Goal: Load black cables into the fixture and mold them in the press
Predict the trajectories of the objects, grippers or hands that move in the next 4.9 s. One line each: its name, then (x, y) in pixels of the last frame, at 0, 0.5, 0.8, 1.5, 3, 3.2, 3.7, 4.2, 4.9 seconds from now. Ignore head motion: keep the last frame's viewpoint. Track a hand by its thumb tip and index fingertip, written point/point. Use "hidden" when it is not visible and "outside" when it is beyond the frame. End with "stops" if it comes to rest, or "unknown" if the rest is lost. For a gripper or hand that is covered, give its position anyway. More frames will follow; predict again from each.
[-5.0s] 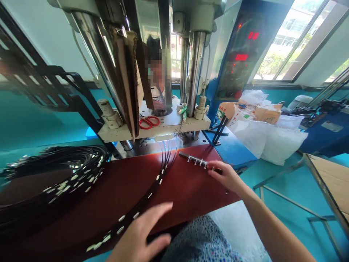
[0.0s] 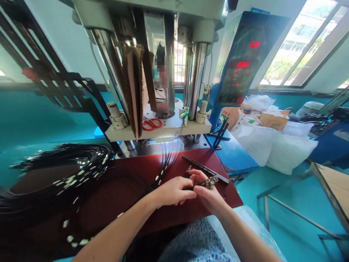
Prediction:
bunch of black cables with white tags: (150, 195) (158, 194) (159, 192) (157, 191) (159, 188) (159, 188) (158, 187) stops
left hand: (196, 195)/(194, 199) (201, 179)/(200, 181) (205, 184)/(203, 192) (205, 174)/(204, 179) (208, 176)/(203, 181) (208, 180)/(204, 183) (205, 172)/(202, 175) (206, 174)/(204, 176) (205, 175)/(203, 178)
right hand: (195, 186)/(192, 172) (204, 161)/(194, 162) (200, 161)/(193, 162) (215, 175)/(210, 170) (213, 177)/(210, 168) (214, 176)/(210, 168) (212, 176)/(208, 169) (213, 177)/(209, 169) (209, 177)/(206, 169)

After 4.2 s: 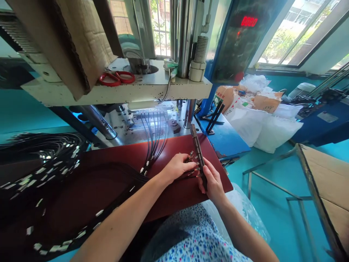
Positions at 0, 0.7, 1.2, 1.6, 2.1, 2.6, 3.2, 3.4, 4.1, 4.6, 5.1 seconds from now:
long metal fixture bar: (199, 155) (195, 156) (198, 156) (196, 157) (196, 156) (194, 156) (191, 157) (194, 157) (192, 157) (190, 159) (194, 157)
bunch of black cables with white tags: (142, 179) (141, 179) (140, 175) (139, 175) (136, 172) (138, 170) (136, 170) (134, 171) (135, 169) stops
left hand: (197, 163)/(194, 165) (195, 164)/(194, 167) (195, 158)/(192, 162) (195, 161)/(192, 164) (188, 148)/(187, 156) (191, 155)/(188, 158) (189, 155)/(186, 160) (186, 155)/(183, 155) (185, 148)/(179, 152) (186, 150)/(182, 153) (179, 143)/(174, 151)
right hand: (204, 166)/(200, 157) (200, 166)/(197, 157) (204, 166)/(200, 157) (201, 167)/(197, 157) (203, 166)/(199, 157) (201, 166)/(197, 157) (197, 168)/(193, 158) (200, 167)/(197, 157) (201, 168)/(195, 159) (197, 170)/(193, 159) (202, 167)/(197, 158)

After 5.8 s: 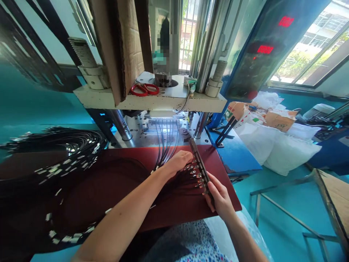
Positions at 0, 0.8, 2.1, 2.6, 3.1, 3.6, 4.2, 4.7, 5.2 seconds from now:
long metal fixture bar: (202, 170) (204, 164) hidden hidden (213, 175) stops
long metal fixture bar: hidden hidden hidden hidden (179, 130) (203, 139) (216, 165) (215, 161) (215, 161)
bunch of black cables with white tags: (156, 167) (154, 165) hidden (145, 151) (167, 161) (176, 233) (202, 212) (222, 211) (157, 163)
bunch of black cables with white tags: (146, 172) (126, 169) stops
translucent plastic runner: hidden hidden hidden hidden (167, 125) (190, 141) (196, 131) (252, 147) hidden
left hand: (194, 156)/(187, 161) (169, 140)/(168, 134) unknown
right hand: (209, 182)/(204, 171) (211, 178)/(212, 177) unknown

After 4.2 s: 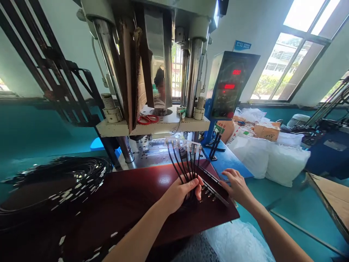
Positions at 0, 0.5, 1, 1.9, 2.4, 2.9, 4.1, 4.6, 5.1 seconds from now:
long metal fixture bar: (214, 191) (214, 191) (214, 191) hidden hidden (208, 183) hidden hidden hidden
bunch of black cables with white tags: (190, 189) (200, 189) (166, 165) outside hidden hidden hidden hidden hidden
bunch of black cables with white tags: (130, 189) (130, 189) (130, 189) (130, 189) (130, 189) (144, 192) (140, 163) (148, 168) (147, 165)
translucent plastic runner: (187, 146) (226, 152) hidden hidden hidden hidden hidden hidden hidden
left hand: (200, 178)/(203, 184) (211, 189)/(207, 198) (173, 153)/(175, 160) outside unknown
right hand: (221, 179)/(220, 175) (240, 153)/(236, 154) (233, 200)/(232, 192) unknown

